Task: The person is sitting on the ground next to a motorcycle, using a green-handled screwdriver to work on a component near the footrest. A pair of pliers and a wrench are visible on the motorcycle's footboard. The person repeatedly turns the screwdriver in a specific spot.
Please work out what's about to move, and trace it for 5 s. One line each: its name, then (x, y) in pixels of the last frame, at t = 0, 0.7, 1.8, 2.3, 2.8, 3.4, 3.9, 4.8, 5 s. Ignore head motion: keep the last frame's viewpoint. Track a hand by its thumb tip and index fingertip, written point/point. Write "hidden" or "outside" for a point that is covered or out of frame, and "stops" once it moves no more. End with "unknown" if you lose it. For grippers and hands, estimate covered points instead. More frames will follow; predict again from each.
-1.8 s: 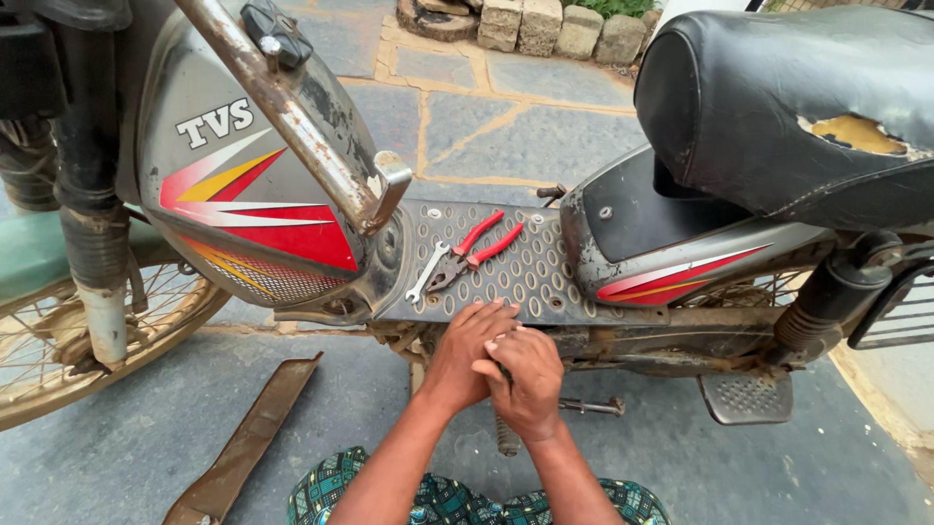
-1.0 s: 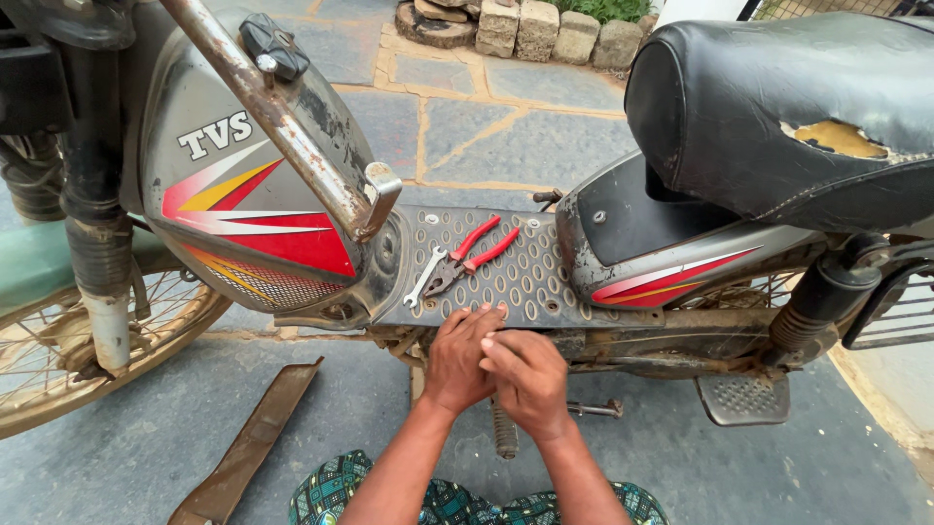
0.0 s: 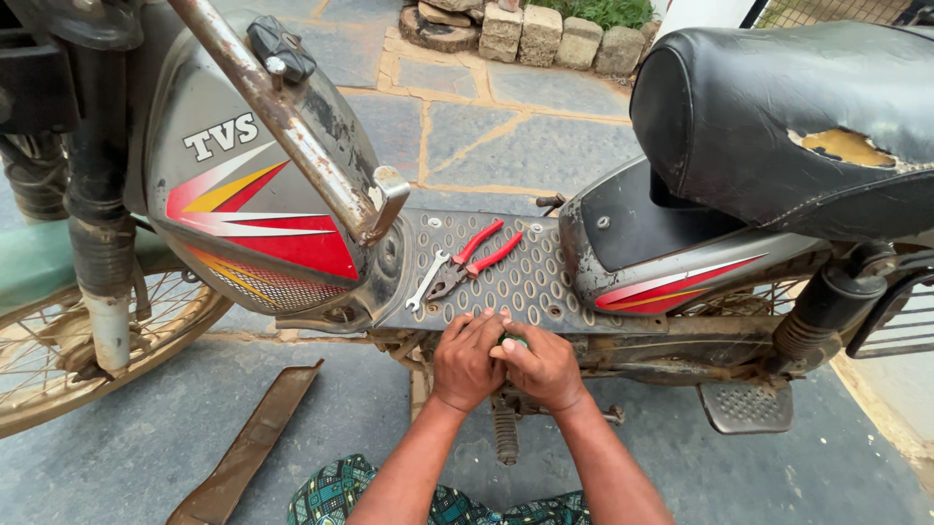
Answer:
left hand: (510, 340)/(505, 318) (508, 346)/(501, 320) (519, 351)/(505, 325) (518, 345)/(504, 327) (517, 350)/(503, 323) (524, 353)/(504, 322) (515, 343)/(504, 326) stops
right hand: (490, 350)/(508, 340) (499, 358)/(513, 337) (500, 377)/(508, 344) (499, 377)/(505, 347) (505, 371)/(506, 346) (511, 373)/(513, 349) (503, 375)/(526, 344) stops

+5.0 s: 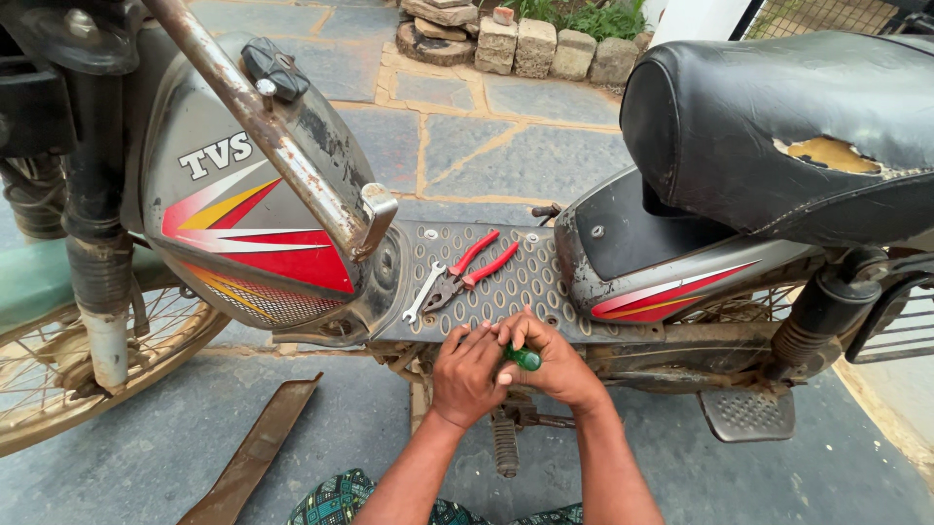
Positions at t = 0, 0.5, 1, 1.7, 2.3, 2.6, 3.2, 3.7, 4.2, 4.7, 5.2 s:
green-handled screwdriver: (525, 357) (522, 359) (528, 355) hidden hidden hidden (496, 369) (496, 365) (497, 360) (497, 356) (512, 356)
right hand: (499, 383)/(521, 353) (538, 374)/(493, 358) (547, 365)/(520, 359) (511, 360)/(501, 363) (478, 395)/(484, 368) (489, 385)/(485, 365) (480, 368)/(472, 366) (491, 362)/(487, 349) (469, 369)/(484, 345) (477, 364)/(501, 353) (494, 358)/(491, 347)

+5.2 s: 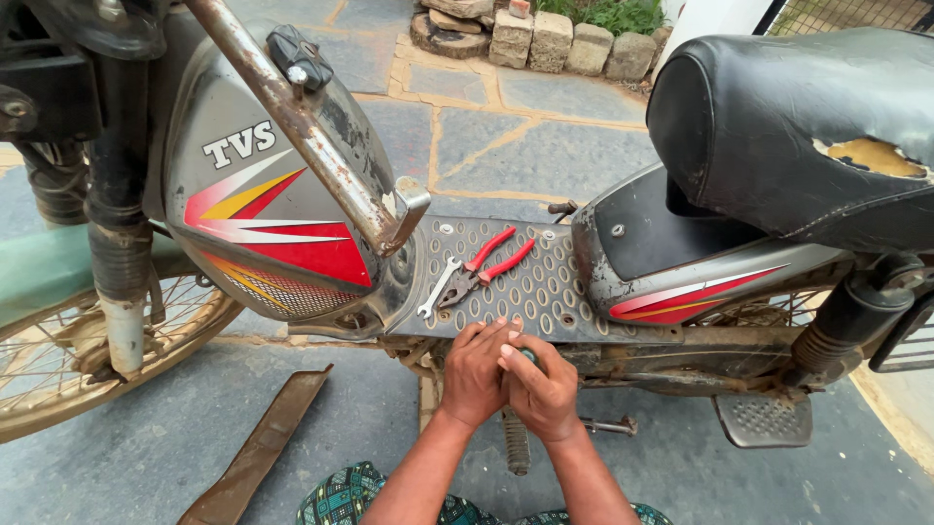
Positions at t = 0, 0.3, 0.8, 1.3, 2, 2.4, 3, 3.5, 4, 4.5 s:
green-handled screwdriver: (525, 354) (525, 354) (524, 354) (518, 359) (522, 357) (524, 356) (548, 354) (529, 357) (537, 361) (544, 365)
left hand: (513, 348)/(517, 328) (518, 356)/(513, 325) (525, 360)/(513, 326) (521, 353)/(519, 335) (519, 352)/(520, 333) (521, 357)/(518, 330) (540, 366)/(518, 329) (527, 364)/(523, 328) (520, 360)/(523, 330) (527, 365)/(528, 341)
right hand: (507, 356)/(504, 344) (521, 360)/(513, 347) (535, 368)/(532, 344) (488, 366)/(496, 353) (504, 359)/(513, 344) (517, 366)/(499, 345) (558, 369)/(565, 326) (511, 363)/(525, 329) (503, 377)/(510, 353) (516, 361)/(544, 357)

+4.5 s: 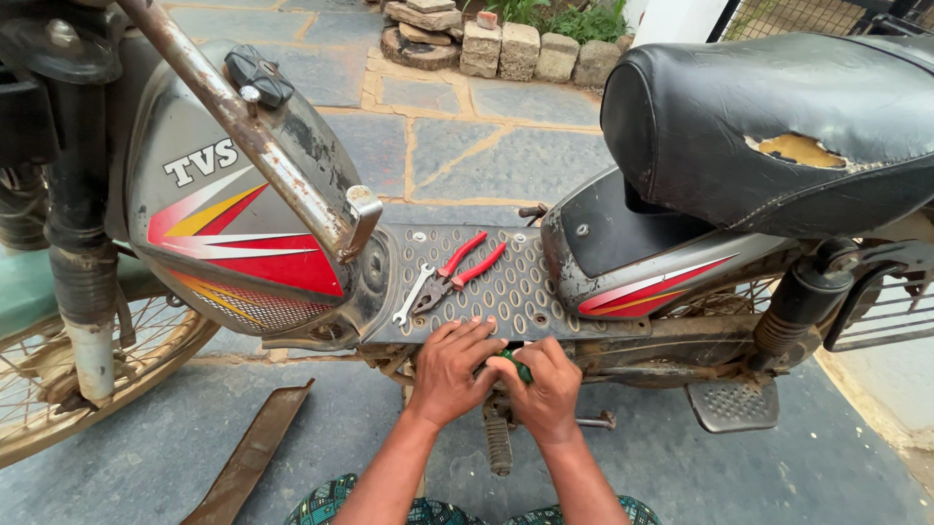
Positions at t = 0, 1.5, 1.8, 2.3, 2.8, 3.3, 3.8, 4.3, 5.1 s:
green-handled screwdriver: (515, 363) (493, 365) (480, 359) (487, 359) (494, 360) (488, 360) hidden hidden (495, 366)
right hand: (488, 360)/(515, 355) (471, 367)/(491, 341) (487, 365)/(487, 347) (484, 369)/(482, 346) (474, 361)/(503, 347) (480, 364)/(493, 348) (484, 366)/(487, 349) (483, 364)/(475, 345) (472, 375)/(504, 359)

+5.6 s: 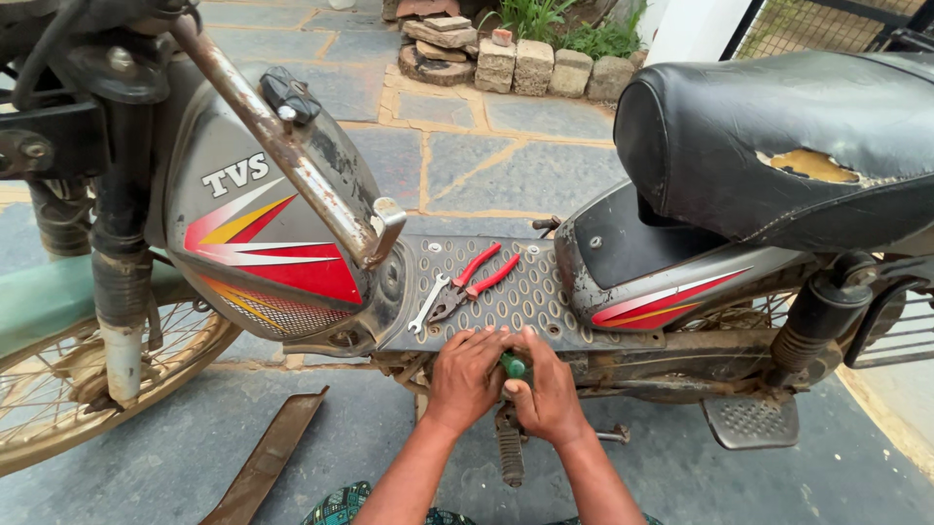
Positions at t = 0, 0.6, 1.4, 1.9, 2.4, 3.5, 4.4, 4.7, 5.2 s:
green-handled screwdriver: (512, 365) (518, 358) (511, 360) (482, 345) (502, 359) (505, 366) (498, 364) (505, 370) (498, 365)
left hand: (498, 361)/(507, 337) (470, 346)/(494, 335) (500, 374)/(502, 345) (491, 357)/(501, 331) (491, 349)/(504, 339) (496, 377)/(510, 353) stops
right hand: (505, 377)/(526, 331) (508, 365)/(518, 346) (490, 368)/(522, 355) (507, 372)/(486, 350) (516, 377)/(512, 367) (497, 388)/(521, 358) (501, 378)/(510, 362) (494, 382)/(520, 371) (509, 383)/(507, 352)

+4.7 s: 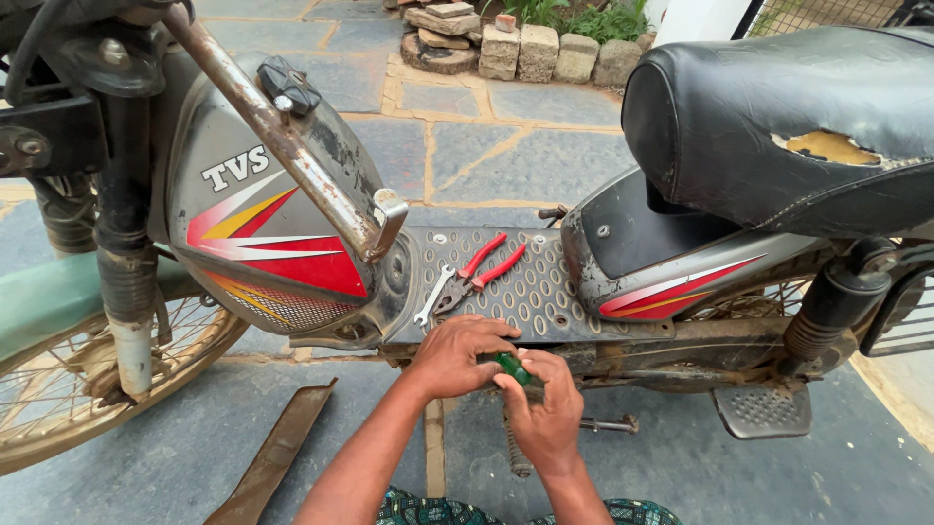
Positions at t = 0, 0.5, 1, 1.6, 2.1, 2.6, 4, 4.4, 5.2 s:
right hand: (500, 378)/(527, 366) (515, 379)/(513, 348) (492, 379)/(518, 349) (487, 373)/(519, 356) (484, 374)/(505, 356) (504, 372)/(500, 344) (485, 372)/(504, 349) (511, 370)/(515, 350) (504, 377)/(517, 354)

